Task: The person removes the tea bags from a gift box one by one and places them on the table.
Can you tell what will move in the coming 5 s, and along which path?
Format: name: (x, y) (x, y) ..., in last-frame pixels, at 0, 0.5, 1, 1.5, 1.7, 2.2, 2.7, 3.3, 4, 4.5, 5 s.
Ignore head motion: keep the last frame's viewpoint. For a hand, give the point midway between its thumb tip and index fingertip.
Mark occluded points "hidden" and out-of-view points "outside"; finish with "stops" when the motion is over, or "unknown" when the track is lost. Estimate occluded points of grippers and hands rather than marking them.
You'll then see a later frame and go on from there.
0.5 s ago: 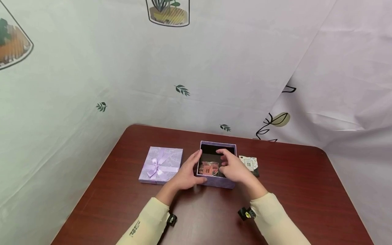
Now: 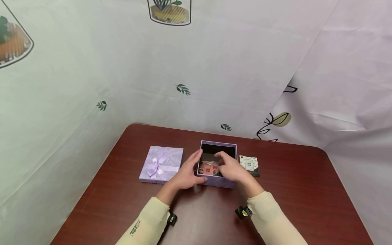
pink and black tea bag: (208, 170) (208, 170) (208, 170) (208, 170) (208, 170) (208, 170) (207, 169) (207, 169) (209, 165) (214, 162) (221, 162)
right hand: (215, 162) (214, 161) (213, 162) (214, 164) (212, 164) (211, 165) (208, 167) (208, 167) (211, 162) (214, 159) (222, 158)

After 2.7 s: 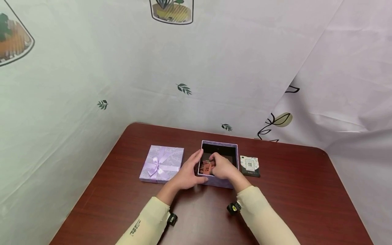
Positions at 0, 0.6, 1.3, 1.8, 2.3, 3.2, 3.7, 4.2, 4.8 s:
pink and black tea bag: (208, 169) (208, 170) (210, 165) (215, 162) (222, 162) (235, 161) (242, 162) (250, 161) (258, 164)
right hand: (209, 167) (209, 167) (211, 162) (215, 159) (223, 158) (238, 159) (245, 159) (254, 159) (262, 163)

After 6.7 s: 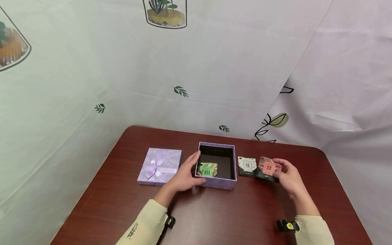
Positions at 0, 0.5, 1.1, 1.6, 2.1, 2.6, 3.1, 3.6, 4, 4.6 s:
right hand: (273, 167) (275, 168) (277, 168) (277, 167) (275, 167) (276, 169) (277, 165) (268, 155) (259, 152) (250, 152)

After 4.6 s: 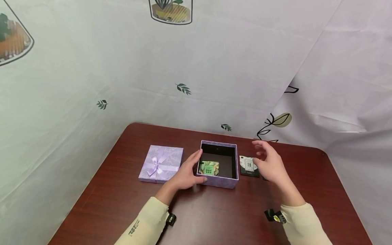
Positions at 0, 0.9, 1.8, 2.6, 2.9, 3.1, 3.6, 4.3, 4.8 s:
right hand: (253, 152) (235, 154) (221, 161) (215, 164) (215, 164) (215, 164) (214, 165) (211, 167) (209, 166)

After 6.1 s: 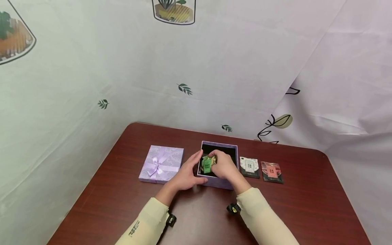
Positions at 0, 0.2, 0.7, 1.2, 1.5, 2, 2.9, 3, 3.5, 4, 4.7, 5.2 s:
green and black tea bag: (208, 167) (210, 166) (213, 163) (216, 162) (219, 162) (223, 162) (228, 161) (229, 161) (234, 160) (238, 161) (243, 160) (247, 161)
right hand: (209, 163) (210, 161) (213, 159) (217, 158) (221, 157) (224, 157) (231, 156) (232, 156) (237, 156) (242, 157) (247, 157) (251, 158)

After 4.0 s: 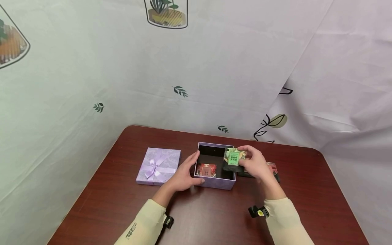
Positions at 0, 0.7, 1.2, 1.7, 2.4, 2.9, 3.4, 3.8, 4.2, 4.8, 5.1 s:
green and black tea bag: (234, 161) (238, 160) (243, 161) (248, 162) (254, 163) (259, 164) (263, 165) (268, 167) (273, 168) (277, 169) (279, 171)
right hand: (238, 157) (242, 157) (246, 158) (253, 158) (259, 160) (264, 160) (269, 162) (274, 163) (278, 165) (283, 166) (285, 167)

